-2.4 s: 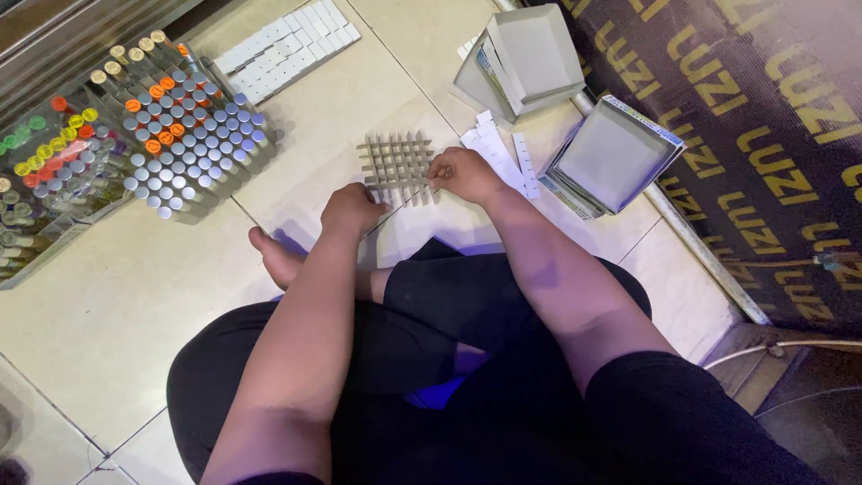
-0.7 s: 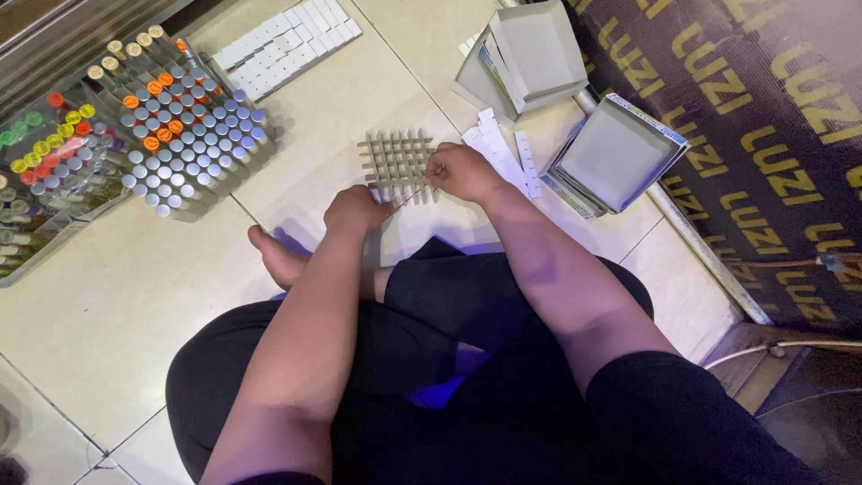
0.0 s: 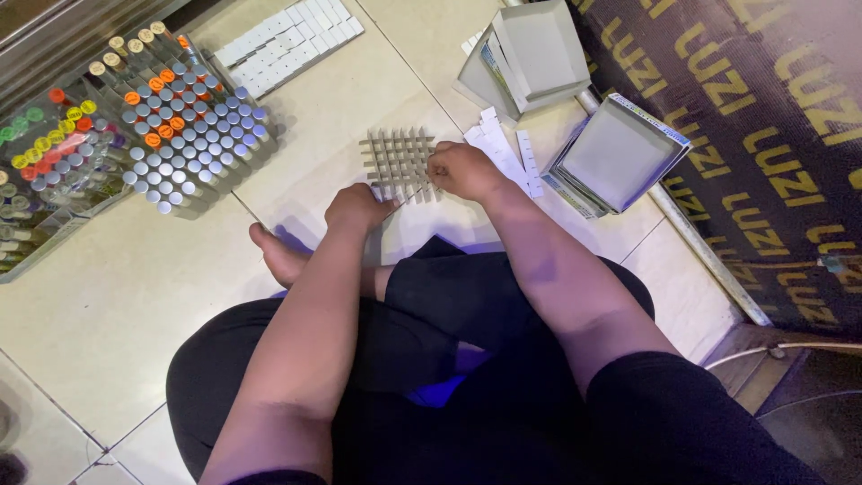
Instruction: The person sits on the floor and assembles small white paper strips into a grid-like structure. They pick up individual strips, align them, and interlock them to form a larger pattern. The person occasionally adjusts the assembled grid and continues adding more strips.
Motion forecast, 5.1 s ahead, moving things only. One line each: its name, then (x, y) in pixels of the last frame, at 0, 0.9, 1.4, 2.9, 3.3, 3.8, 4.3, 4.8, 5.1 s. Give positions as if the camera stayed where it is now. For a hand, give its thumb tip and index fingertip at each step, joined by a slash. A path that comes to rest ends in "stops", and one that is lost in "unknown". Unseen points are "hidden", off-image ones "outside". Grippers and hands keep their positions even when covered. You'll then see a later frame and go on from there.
slotted white paper strip: hidden hidden hidden hidden hidden hidden (501, 147) (431, 192) (360, 220)
left hand: (399, 205)/(369, 206) (399, 205)/(369, 204) (397, 204)/(370, 205) (389, 202)/(379, 202) (385, 200)/(375, 200) (382, 191)/(375, 187) (377, 203)/(373, 202) (397, 209)/(379, 170) (344, 228)/(341, 215)
right hand: (434, 181)/(435, 179) (434, 181)/(433, 181) (432, 181)/(432, 177) (435, 201)/(444, 203) (433, 200)/(440, 197) (505, 169)/(520, 160) (502, 158)/(515, 150) (459, 204)/(456, 194) (400, 219)/(399, 209)

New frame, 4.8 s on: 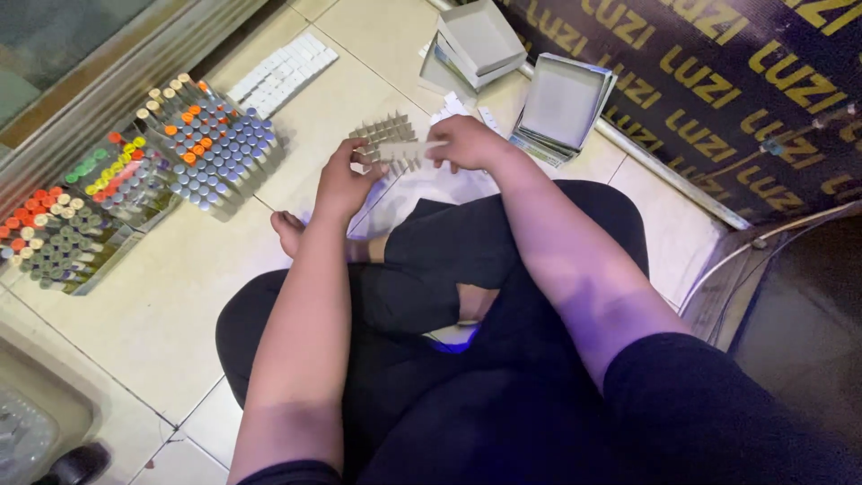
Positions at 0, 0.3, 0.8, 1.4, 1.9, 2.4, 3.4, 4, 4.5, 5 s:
slotted white paper strip: (408, 150) (355, 171) (392, 131) (377, 146) (384, 159) (389, 162) stops
left hand: (384, 167)/(365, 143) (344, 183)/(340, 173) (360, 136)/(359, 130) (358, 159)/(356, 153) (355, 181)/(349, 178) (360, 177)/(356, 183) (367, 170)/(364, 186) stops
right hand: (432, 154)/(428, 149) (384, 162)/(382, 157) (430, 127)/(426, 121) (410, 137)/(409, 133) (414, 146)/(414, 139) (419, 154)/(416, 147) stops

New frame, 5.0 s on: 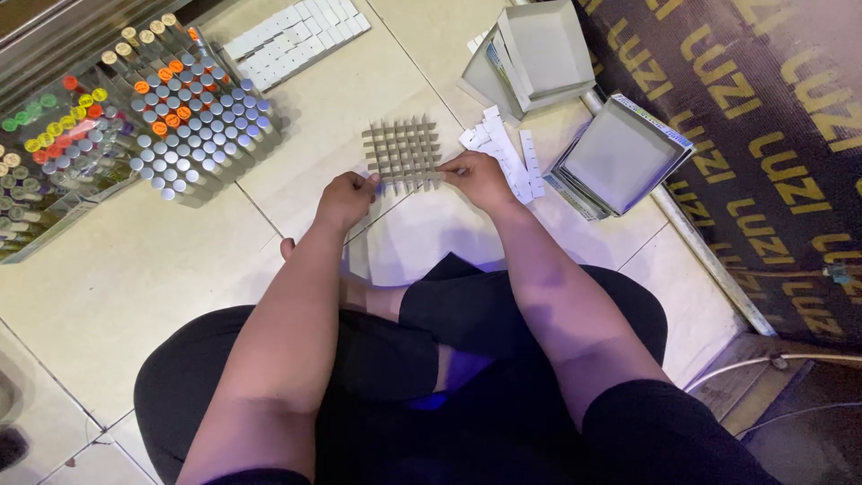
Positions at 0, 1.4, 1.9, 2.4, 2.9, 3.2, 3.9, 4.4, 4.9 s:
left hand: (376, 175)/(369, 193) (377, 181)/(370, 193) (379, 188)/(369, 192) (376, 185)/(368, 192) (376, 192)/(369, 192) (377, 194)/(370, 191) (371, 192)/(362, 193) (372, 199)/(377, 201) (381, 184)/(379, 184)
right hand: (441, 175)/(438, 166) (441, 175)/(439, 166) (443, 177)/(442, 168) (445, 177)/(445, 171) (445, 177)/(444, 172) (444, 175)/(445, 169) (444, 160)/(447, 151) (437, 123)/(438, 119) (415, 165)/(410, 167)

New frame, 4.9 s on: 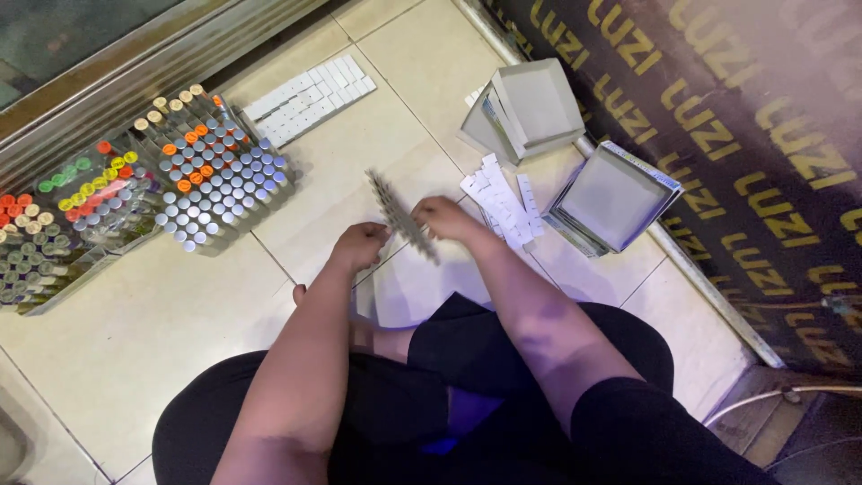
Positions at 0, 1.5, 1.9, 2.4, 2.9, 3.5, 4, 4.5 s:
interlocked paper strip grid: (401, 216) (403, 221) (395, 215) (355, 232) (353, 233) (383, 200) (387, 220) (383, 217)
left hand: (387, 233)/(385, 232) (373, 208)/(374, 228) (340, 182)/(380, 204) (310, 168)/(359, 203) (308, 174)/(355, 208) (317, 182)/(346, 189) (360, 238)/(367, 221) (360, 237)/(353, 222)
right hand: (419, 214)/(414, 216) (425, 225)/(428, 207) (387, 209)/(380, 202) (368, 217)/(340, 257) (362, 216)/(363, 267) (398, 221)/(399, 207) (407, 219)/(402, 206) (384, 257)/(379, 236)

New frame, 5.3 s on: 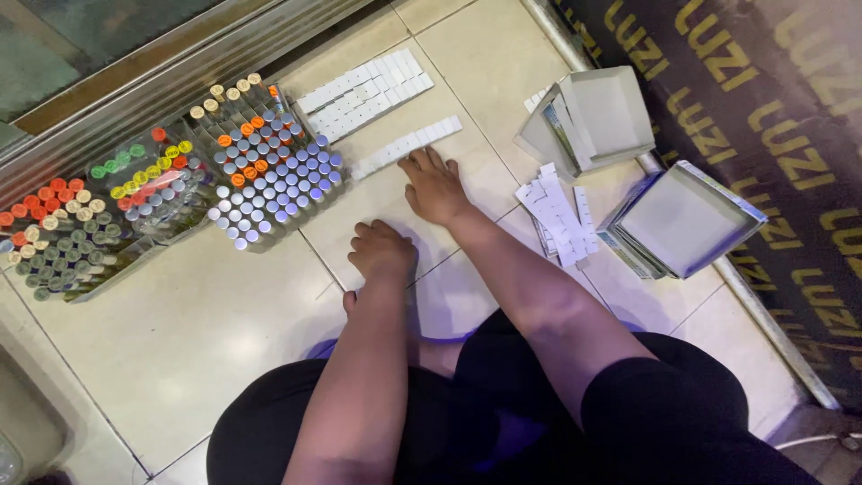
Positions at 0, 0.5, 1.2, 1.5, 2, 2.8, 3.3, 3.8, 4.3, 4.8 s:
interlocked paper strip grid: (405, 147) (387, 124) stops
slotted white paper strip: hidden hidden hidden hidden (557, 205) (469, 247) (445, 240) stops
slotted white paper strip: hidden hidden hidden hidden hidden hidden (558, 211) (575, 207) (573, 219) (559, 181)
left hand: (409, 240)/(380, 234) (409, 235)/(381, 233) (419, 242)/(399, 239) (423, 259)/(421, 254) (413, 296)/(404, 286) (464, 262)/(461, 263) (444, 253)/(439, 263) (442, 251)/(438, 260) (442, 250)/(438, 259) (447, 245)/(441, 257)
right hand: (410, 190)/(400, 166) (394, 168)/(383, 145) (442, 222)/(438, 207) (550, 239)/(551, 231) (551, 240)/(563, 229) (467, 282)/(477, 269) (561, 231)/(572, 221) (578, 225)/(589, 224) (587, 228)/(581, 228) (567, 205)/(574, 193)

